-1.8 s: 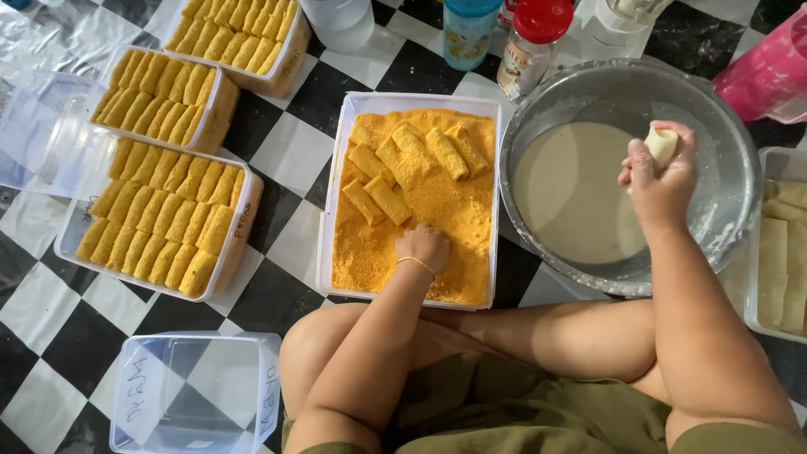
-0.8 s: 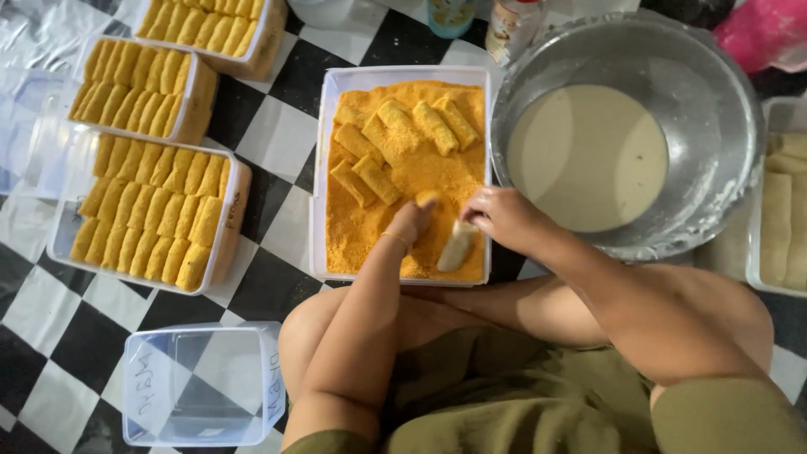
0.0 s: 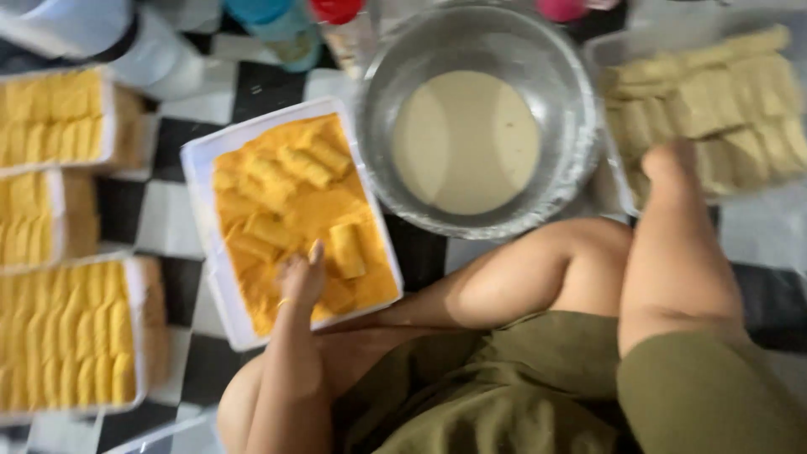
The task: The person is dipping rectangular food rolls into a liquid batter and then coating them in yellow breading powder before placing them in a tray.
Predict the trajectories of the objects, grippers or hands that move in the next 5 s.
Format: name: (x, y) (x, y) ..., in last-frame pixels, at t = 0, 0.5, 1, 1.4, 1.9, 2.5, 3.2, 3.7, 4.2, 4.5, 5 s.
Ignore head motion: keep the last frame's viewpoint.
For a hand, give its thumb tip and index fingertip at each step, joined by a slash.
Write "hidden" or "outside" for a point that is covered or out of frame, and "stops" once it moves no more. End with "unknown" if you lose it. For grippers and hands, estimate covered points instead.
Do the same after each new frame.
breaded food roll: (347, 250) (357, 238) (361, 252) (331, 227) (258, 217) stops
breaded food roll: hidden hidden (507, 127) (483, 147) (475, 119) (382, 245) (359, 247) (357, 247) (324, 215) (249, 185) (249, 185)
breaded food roll: hidden hidden hidden hidden hidden hidden hidden hidden hidden (523, 121) (493, 134)
left hand: (321, 253)/(321, 251) (371, 245)/(345, 251) (346, 227)/(347, 231) (353, 243)/(334, 239) (378, 247)/(370, 224) (351, 250)/(348, 245) (331, 247)/(321, 254) (372, 258)/(351, 245) (323, 217)/(319, 210) (274, 224)/(253, 212) (316, 211)/(312, 195)
right hand: (656, 154)/(669, 150) (657, 148)/(657, 152) (500, 128)/(508, 113) (480, 140)/(480, 132) (451, 121)/(448, 101) (392, 239)/(375, 230) (637, 166)/(637, 175) (629, 160)/(628, 163) unknown

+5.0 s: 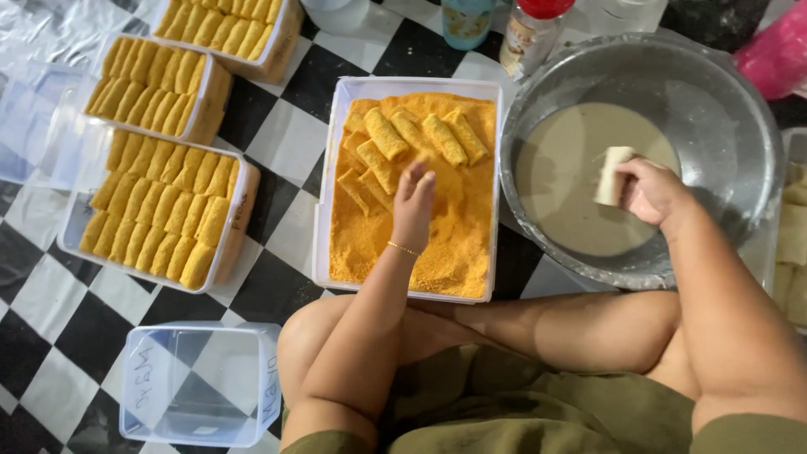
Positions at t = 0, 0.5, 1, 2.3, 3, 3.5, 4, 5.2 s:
breaded food roll: (614, 175) (644, 180) (644, 174) (429, 219) (437, 209) (449, 226) (362, 192) (372, 210)
breaded food roll: hidden hidden hidden hidden hidden (633, 170) (613, 165) (468, 232)
left hand: (432, 178)/(430, 163) (410, 179)/(407, 162) (471, 238)/(457, 199) (412, 190)/(407, 209) (441, 217)/(418, 211) (461, 231)/(438, 214) (384, 197)/(362, 193) (448, 193)/(446, 212)
right hand: (619, 168)/(613, 161) (633, 164)/(632, 167) (638, 186)/(650, 175) (726, 277)/(726, 284) unknown

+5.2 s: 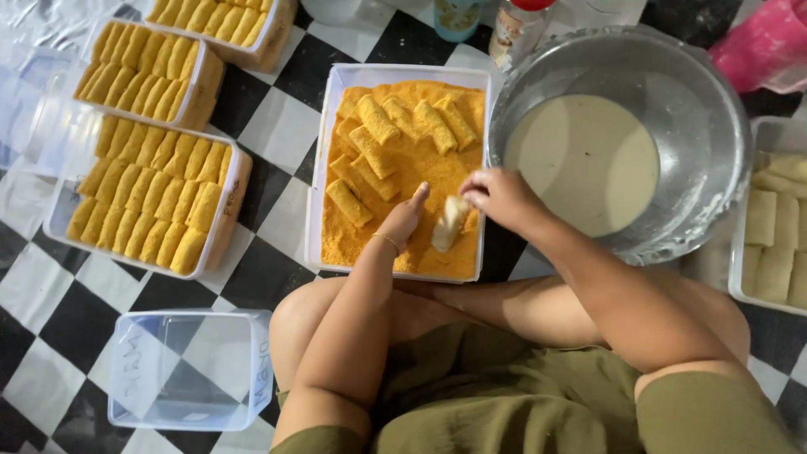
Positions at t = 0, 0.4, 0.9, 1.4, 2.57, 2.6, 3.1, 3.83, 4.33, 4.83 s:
breaded food roll: (450, 222) (408, 205) (430, 201) (448, 204) (387, 228) stops
breaded food roll: hidden hidden hidden (769, 187) (594, 147) (599, 142) (623, 146) (434, 191) (453, 211) (465, 208)
left hand: (431, 184)/(429, 203) (422, 223)/(406, 210) (406, 178)/(410, 184) (441, 226)/(442, 192) (449, 220)/(447, 192) (458, 222)/(457, 190) (444, 200)/(444, 198) (428, 208)/(414, 182) (439, 176)/(437, 180) (454, 233)/(457, 197)
right hand: (467, 200)/(464, 194) (766, 131)/(768, 120) unknown

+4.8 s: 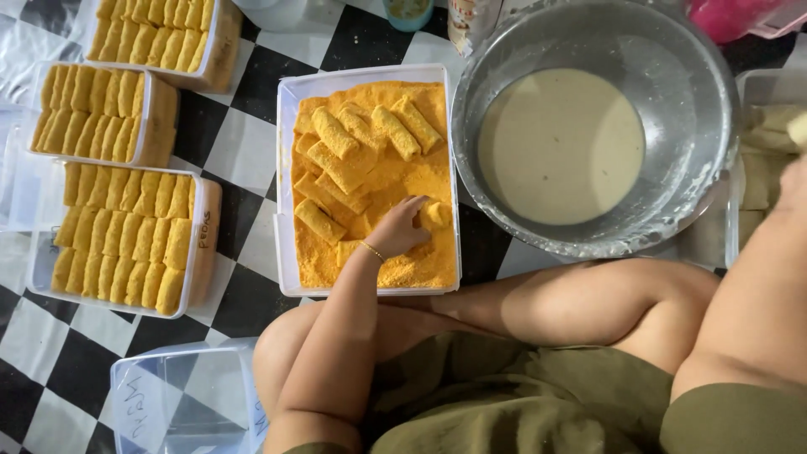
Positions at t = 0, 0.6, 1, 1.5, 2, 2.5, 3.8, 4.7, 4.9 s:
breaded food roll: (436, 216) (320, 197) (324, 203) (329, 210) stops
breaded food roll: (798, 129) (571, 138) (567, 128) (568, 135) (422, 224) (407, 193) (412, 222) (412, 222) (432, 224)
left hand: (431, 241)/(430, 202) (340, 204)/(294, 187) (355, 189)/(317, 161) (437, 224)/(428, 190) (397, 180)/(403, 193) (426, 199)/(401, 191) (400, 178)/(384, 172) (412, 181)/(413, 181) (444, 236)/(425, 216)
right hand: (803, 90)/(784, 87) (562, 139)/(574, 125) (572, 89)/(547, 111) (565, 90)/(565, 99) (442, 198)/(433, 199) (567, 110)/(563, 102) (580, 102)/(577, 94) (571, 114)/(566, 100) (573, 104)/(568, 91)

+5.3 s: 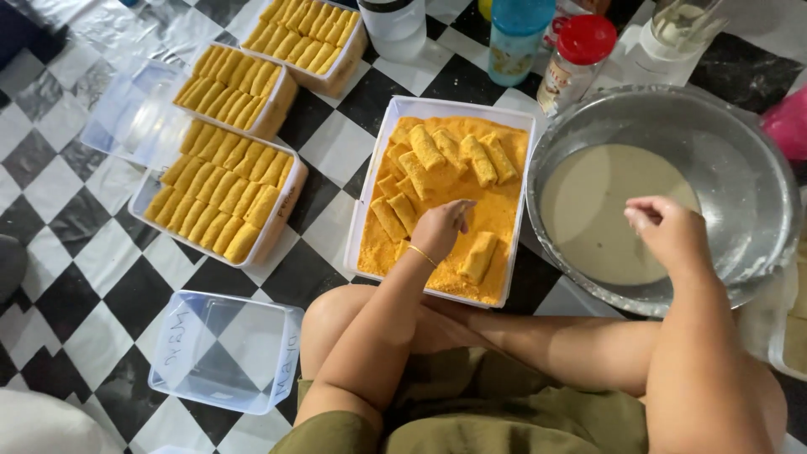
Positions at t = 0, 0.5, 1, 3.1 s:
breaded food roll: (426, 148) (426, 148) (420, 131) hidden
left hand: (461, 216)/(472, 209) (402, 147)/(395, 161) (416, 138)/(403, 130) (347, 215)/(347, 205)
right hand: (635, 214)/(634, 205) (619, 210)/(621, 200) (619, 208)/(620, 197) (648, 228)/(650, 217)

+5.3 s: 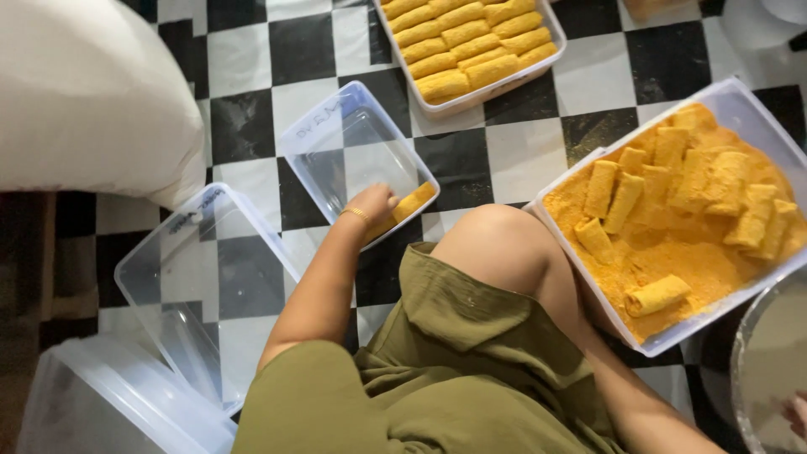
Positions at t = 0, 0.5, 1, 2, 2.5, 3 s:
breaded food roll: (671, 149) (671, 149) (694, 146) (529, 134) (373, 205) (366, 192)
left hand: (399, 201)/(393, 199) (570, 152)/(574, 138) (713, 143)/(676, 148) (523, 140)/(528, 118) (379, 220)/(372, 199) (397, 159)/(370, 158)

